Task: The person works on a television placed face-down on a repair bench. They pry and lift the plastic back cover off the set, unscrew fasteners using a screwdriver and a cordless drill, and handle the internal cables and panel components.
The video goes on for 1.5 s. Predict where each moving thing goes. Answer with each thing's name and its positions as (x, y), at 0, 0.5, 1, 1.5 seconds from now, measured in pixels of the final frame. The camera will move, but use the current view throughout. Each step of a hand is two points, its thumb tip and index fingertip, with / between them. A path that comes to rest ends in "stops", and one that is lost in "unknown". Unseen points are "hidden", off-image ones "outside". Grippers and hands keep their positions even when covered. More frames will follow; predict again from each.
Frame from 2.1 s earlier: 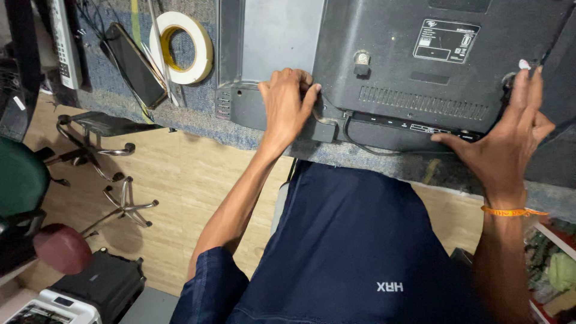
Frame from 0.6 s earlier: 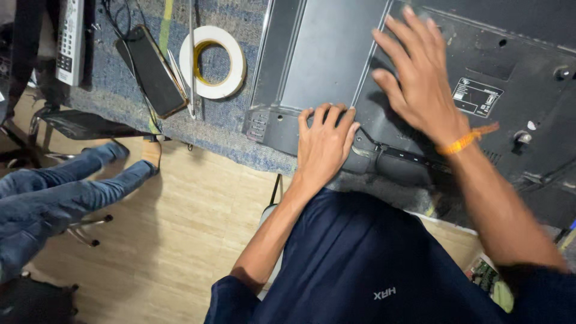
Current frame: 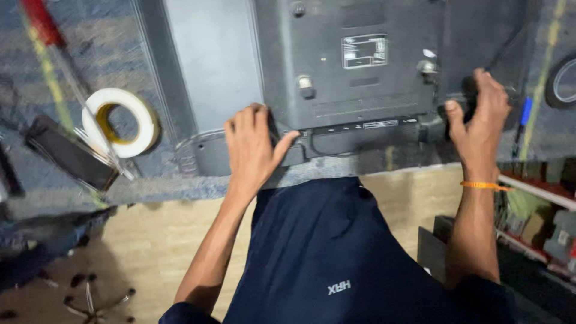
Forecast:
black plastic TV back cover: (362, 59) (351, 61) (345, 58) (339, 56)
left hand: (296, 134)/(266, 107) (289, 131)/(265, 96) (307, 118)/(286, 95) (399, 135)/(401, 119)
right hand: (444, 103)/(473, 77) (417, 118)/(442, 67) (414, 68)/(438, 24) (392, 69)/(425, 17)

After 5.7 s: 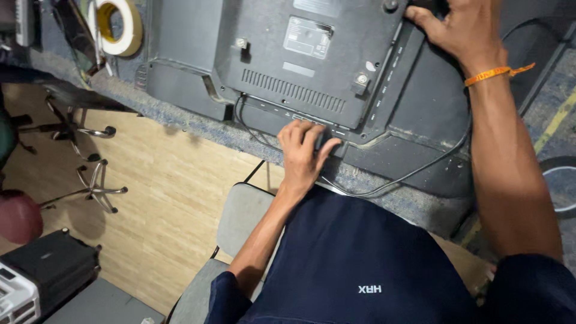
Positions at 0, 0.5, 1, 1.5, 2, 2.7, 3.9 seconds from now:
black plastic TV back cover: (308, 47) (315, 45) (316, 44) (318, 41) (319, 39) (324, 30) (316, 36)
left hand: (336, 142)/(320, 126) (310, 130)/(292, 109) (329, 145)/(318, 119) (336, 150)/(327, 123) (336, 150)/(327, 121) (238, 12)/outside (254, 82)/(219, 51)
right hand: (415, 20)/(434, 2) (427, 15)/outside (426, 12)/outside (440, 2)/outside (434, 1)/outside outside outside

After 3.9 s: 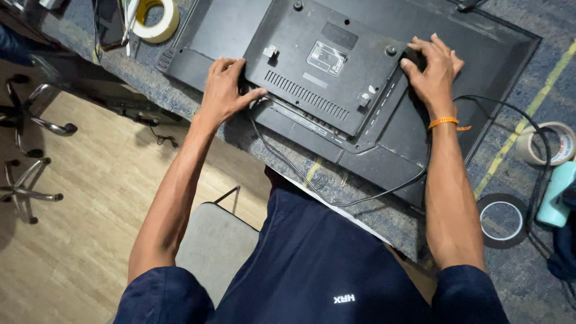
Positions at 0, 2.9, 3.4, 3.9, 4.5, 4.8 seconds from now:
black plastic TV back cover: (326, 68) (320, 83) (318, 80) (318, 75) (319, 71) (319, 69)
left hand: (266, 91)/(243, 59) (336, 176)/(339, 153) (336, 177)/(337, 154) (338, 179)/(336, 152) (340, 174)/(334, 139) (339, 171)/(333, 138)

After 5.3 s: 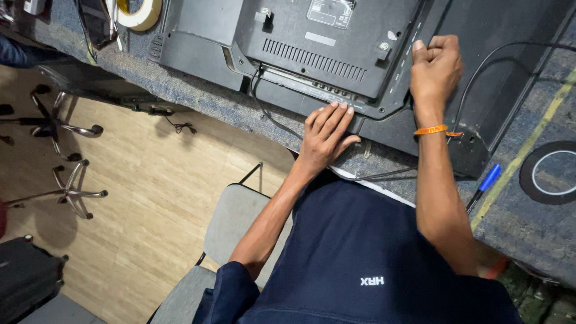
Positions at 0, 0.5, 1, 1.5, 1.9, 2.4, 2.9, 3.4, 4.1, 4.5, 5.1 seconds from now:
black plastic TV back cover: (328, 29) (328, 31) (326, 33) (327, 33) (327, 35) (334, 30) (336, 26) (335, 27) (333, 37) (334, 42) (329, 36)
left hand: (358, 137)/(350, 111) (357, 138)/(352, 111) (356, 139)/(352, 113) (355, 139)/(352, 113) (354, 137)/(350, 111) (324, 126)/(292, 87) (324, 124)/(291, 83) (341, 134)/(339, 108) (330, 137)/(339, 113) (329, 141)/(338, 115) (336, 140)/(338, 112)
right hand: (419, 45)/(429, 49) (400, 67)/(433, 45) (392, 78)/(430, 43) (387, 86)/(415, 47) (365, 111)/(399, 54) (349, 115)/(404, 54) (350, 118)/(403, 55) (352, 116)/(396, 59) (343, 120)/(397, 64) (344, 122)/(396, 71) (353, 118)/(398, 64)

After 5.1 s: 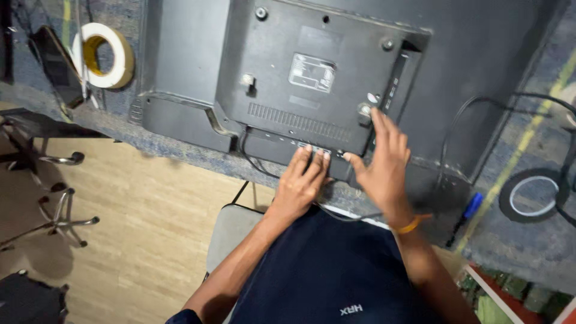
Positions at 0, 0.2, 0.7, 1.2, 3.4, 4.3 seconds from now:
left hand: (327, 178)/(326, 154) (330, 176)/(326, 152) (343, 181)/(345, 157) (341, 181)/(344, 159) (342, 181)/(328, 158) (343, 178)/(339, 157)
right hand: (341, 158)/(381, 110) (370, 145)/(394, 112) (380, 124)/(399, 128) (378, 117)/(396, 124) unknown

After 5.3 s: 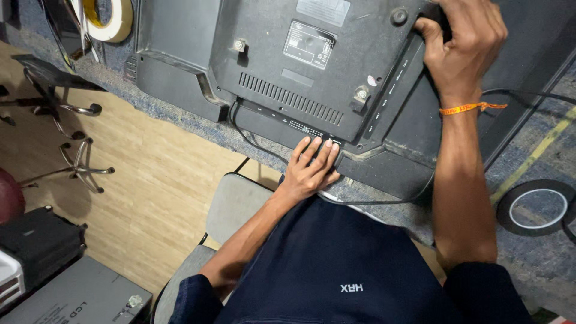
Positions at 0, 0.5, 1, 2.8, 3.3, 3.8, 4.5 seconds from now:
black plastic TV back cover: (308, 56) (310, 52) (309, 55) (316, 57) (319, 55) (325, 56) (323, 51)
left hand: (337, 167)/(336, 147) (343, 170)/(329, 136) (341, 167)/(330, 133) (356, 123)/(372, 86) (308, 125)/(362, 101) (312, 137)/(363, 109) (309, 140)/(366, 96)
right hand: (425, 27)/(439, 8) (426, 32)/(445, 17) (432, 26)/(445, 16) (405, 78)/(435, 43) (331, 133)/(393, 99) (334, 135)/(392, 116) (350, 149)/(398, 114)

